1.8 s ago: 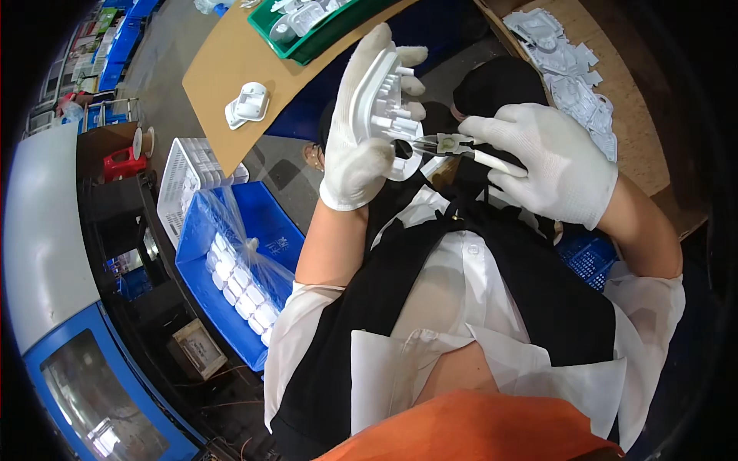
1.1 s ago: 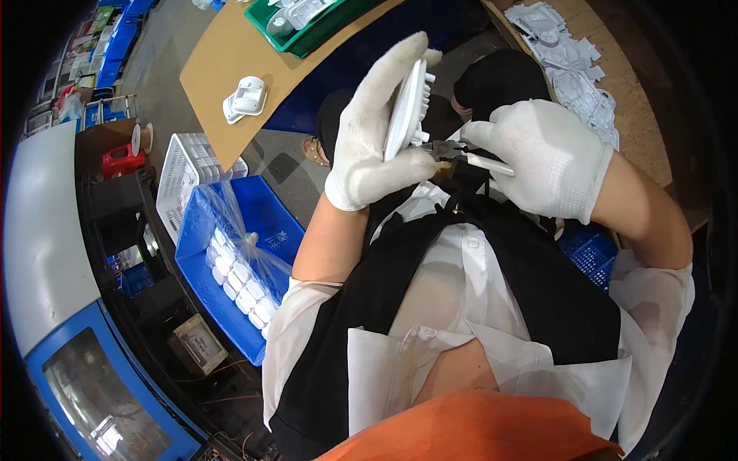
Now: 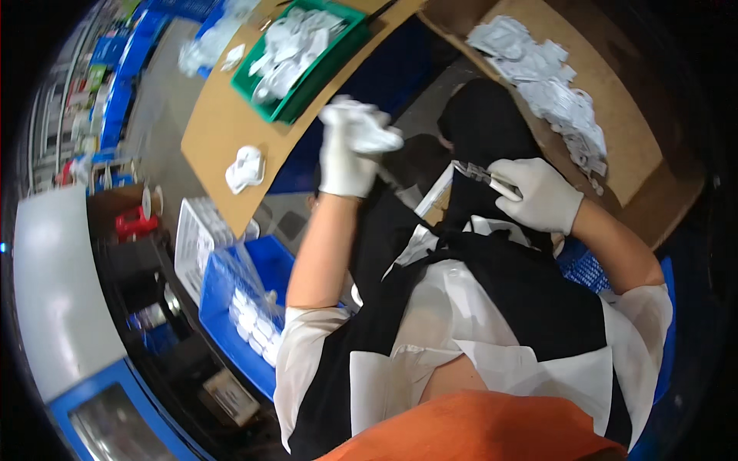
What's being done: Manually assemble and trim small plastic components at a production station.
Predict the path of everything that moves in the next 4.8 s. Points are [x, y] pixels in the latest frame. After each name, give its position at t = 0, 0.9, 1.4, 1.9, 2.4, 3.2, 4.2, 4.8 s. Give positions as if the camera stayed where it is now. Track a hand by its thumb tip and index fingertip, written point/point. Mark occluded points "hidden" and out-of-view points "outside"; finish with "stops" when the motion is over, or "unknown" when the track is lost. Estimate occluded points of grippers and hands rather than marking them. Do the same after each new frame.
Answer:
white-handled cutting pliers: [487, 177] [605, 136] [617, 82] [467, 98] [445, 168] [449, 202] [712, 267] [478, 170]
white molded plastic part: hidden [575, 132] [580, 104] [392, 178] [379, 162] [429, 163] [451, 164] [417, 182]
left hand: [323, 109]/[352, 96] [337, 145]/[356, 144] [376, 137]/[404, 131] [350, 184]/[409, 125] [320, 162]/[389, 113] [404, 133]/[437, 140] [423, 123]/[463, 136] [386, 151]/[425, 156]
right hand: [502, 200]/[495, 185] [590, 138]/[600, 143] [601, 95]/[611, 83] [474, 146]/[455, 100] [452, 194]/[433, 157] [458, 199]/[441, 194] [680, 310]/[678, 280] [472, 192]/[465, 178]

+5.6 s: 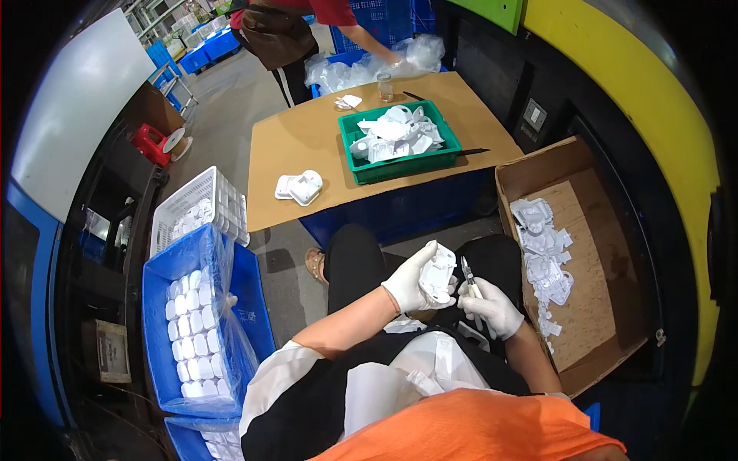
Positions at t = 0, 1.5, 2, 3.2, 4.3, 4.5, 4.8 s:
white-handled cutting pliers: [473, 286] [513, 290] [512, 289] [504, 289] stops
white molded plastic part: [437, 274] [445, 79] [446, 90] [417, 280] [421, 281] [421, 281] [423, 272]
left hand: [430, 245]/[455, 260] [462, 59]/[420, 52] [446, 68]/[439, 77] [432, 257]/[429, 265] [438, 262]/[434, 269] [438, 262]/[434, 272] [427, 250]/[431, 258]
right hand: [463, 301]/[461, 295] [523, 297]/[500, 292] [520, 295]/[497, 293] [521, 293]/[493, 284] [521, 293]/[494, 286] [520, 294]/[493, 288] [522, 286]/[488, 278]

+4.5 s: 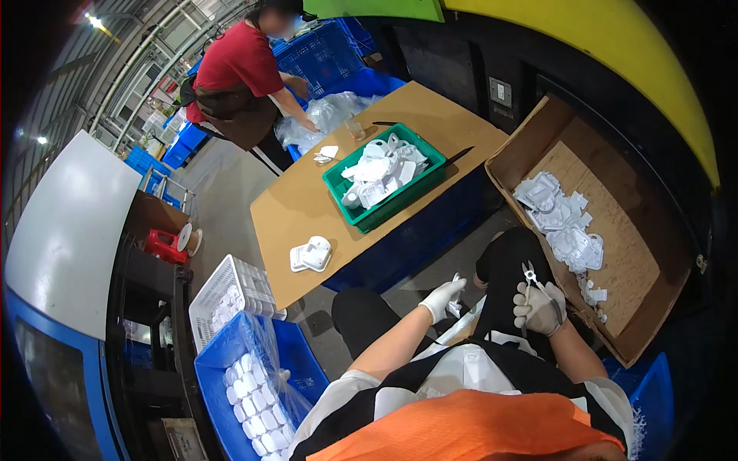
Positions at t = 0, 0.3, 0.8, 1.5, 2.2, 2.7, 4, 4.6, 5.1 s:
white-handled cutting pliers: [532, 286] [528, 283] [497, 297] [478, 296] [481, 305] [493, 300] [591, 239] [496, 248] [511, 229]
white molded plastic part: [454, 302] [453, 293] [410, 250] [442, 264] [454, 273] [456, 272] hidden hidden hidden
white molded plastic part: hidden hidden hidden hidden hidden hidden [581, 261] [476, 297] [446, 273]
left hand: [464, 278]/[465, 288] [450, 271]/[457, 277] [366, 254]/[419, 218] [451, 287]/[444, 226] [469, 290]/[456, 245] [451, 252]/[457, 241] [468, 268]/[479, 274] [448, 292]/[482, 256] [422, 261]/[454, 224]
right hand: [551, 282]/[523, 287] [551, 273]/[515, 279] [499, 331]/[485, 276] [505, 311]/[486, 279] [498, 309]/[487, 296] [507, 312]/[502, 301] [586, 252]/[596, 240] [483, 282]/[490, 256] [498, 262]/[502, 229]

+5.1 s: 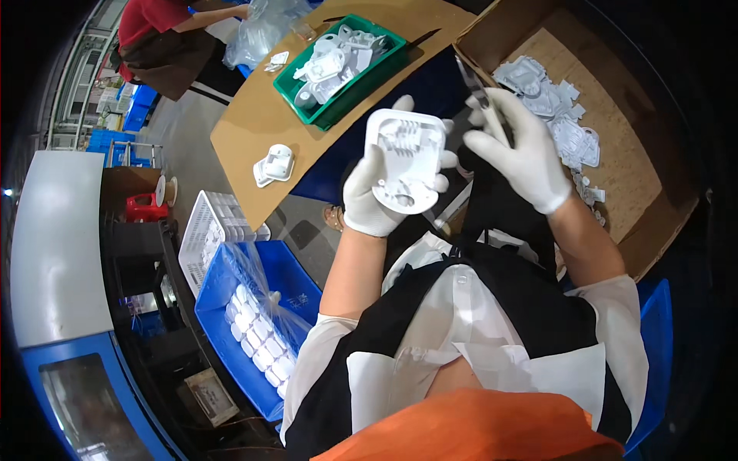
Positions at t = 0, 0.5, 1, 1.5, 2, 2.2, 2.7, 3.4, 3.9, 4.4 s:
white-handled cutting pliers: [485, 104] [456, 190] [447, 204] [453, 207] [462, 213] [464, 201] [567, 157] [579, 126] [524, 124] [477, 117]
white molded plastic part: [406, 159] [377, 149] [388, 158] [412, 160] [433, 166] [408, 162] [328, 62] hidden hidden hidden
white molded plastic part: hidden hidden hidden hidden hidden hidden hidden [583, 154] [526, 160] [411, 185]
left hand: [369, 147]/[411, 101] [327, 149]/[374, 85] [357, 187]/[390, 91] [417, 205]/[412, 114] [436, 193]/[440, 133] [396, 155]/[405, 107] [300, 56]/[328, 45] [360, 148]/[370, 146] [463, 161]/[482, 150] [392, 176]/[416, 139]
right hand: [472, 144]/[475, 104] [481, 214]/[465, 175] [477, 227]/[461, 192] [484, 224]/[477, 202] [487, 222]/[484, 214] [485, 213]/[481, 202] [560, 162]/[555, 164] [565, 137]/[573, 129] [539, 139]/[533, 123] [483, 105]/[469, 120]

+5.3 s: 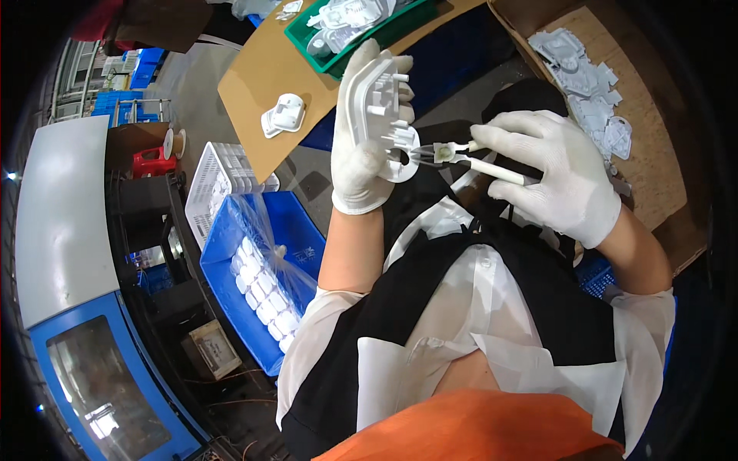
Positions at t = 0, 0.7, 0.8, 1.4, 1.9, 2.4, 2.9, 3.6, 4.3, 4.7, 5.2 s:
white-handled cutting pliers: [465, 157] [461, 172] [458, 177] [469, 177] [494, 162] [573, 157] [622, 137] [597, 90] [573, 95] [523, 111] [536, 104]
white molded plastic part: [383, 115] [398, 124] [399, 125] [423, 133] [454, 115] outside hidden hidden hidden hidden hidden
white molded plastic part: hidden hidden hidden hidden hidden hidden hidden [583, 102] [517, 124] [449, 145] [475, 156]
left hand: [374, 150]/[369, 48] [417, 179]/[389, 66] [414, 176]/[396, 71] [433, 173]/[432, 89] [459, 109]/[459, 77] [387, 1]/outside [333, 49]/[340, 45] [397, 119]/[418, 115] [511, 160]/[489, 67] [410, 103]/[479, 113] [501, 221]/[446, 94]
right hand: [508, 183]/[489, 132] [505, 198]/[484, 154] [504, 198]/[481, 159] [503, 187]/[486, 167] [516, 182]/[508, 161] [565, 173]/[568, 155] [608, 136]/[613, 135] [575, 82]/[582, 92] [564, 124]/[552, 109] [503, 140]/[511, 112] [510, 127]/[515, 118]

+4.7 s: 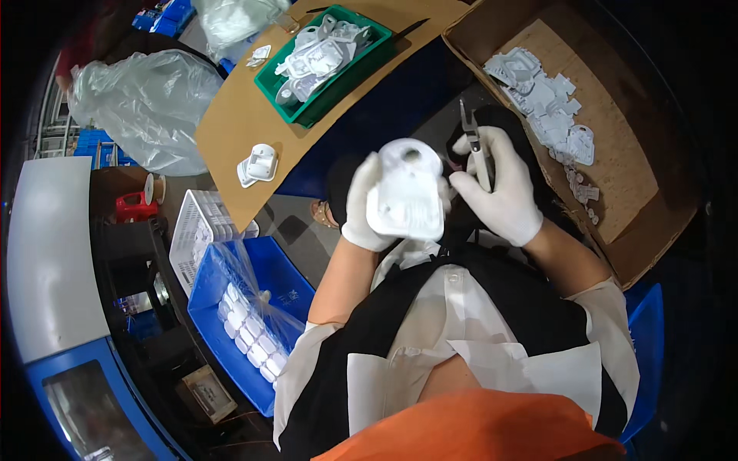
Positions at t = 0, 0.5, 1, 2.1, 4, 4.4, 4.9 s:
white-handled cutting pliers: [475, 148] [488, 137] [455, 164] [420, 180] [528, 150] [555, 105] [510, 67]
white molded plastic part: [407, 190] [428, 200] [297, 163] [323, 157] [263, 89] [280, 89] [290, 78]
left hand: [368, 155]/[433, 156] [462, 254]/[401, 142] [306, 173]/[335, 113] [324, 208]/[343, 89] [249, 89]/[261, 83] [270, 93]/[266, 103] [389, 191]/[391, 171]
right hand: [458, 178]/[463, 150] [464, 163]/[470, 154] [461, 205]/[450, 155] [469, 199]/[440, 159] [531, 175]/[535, 149] [543, 114]/[550, 107] [502, 80]/[522, 74]

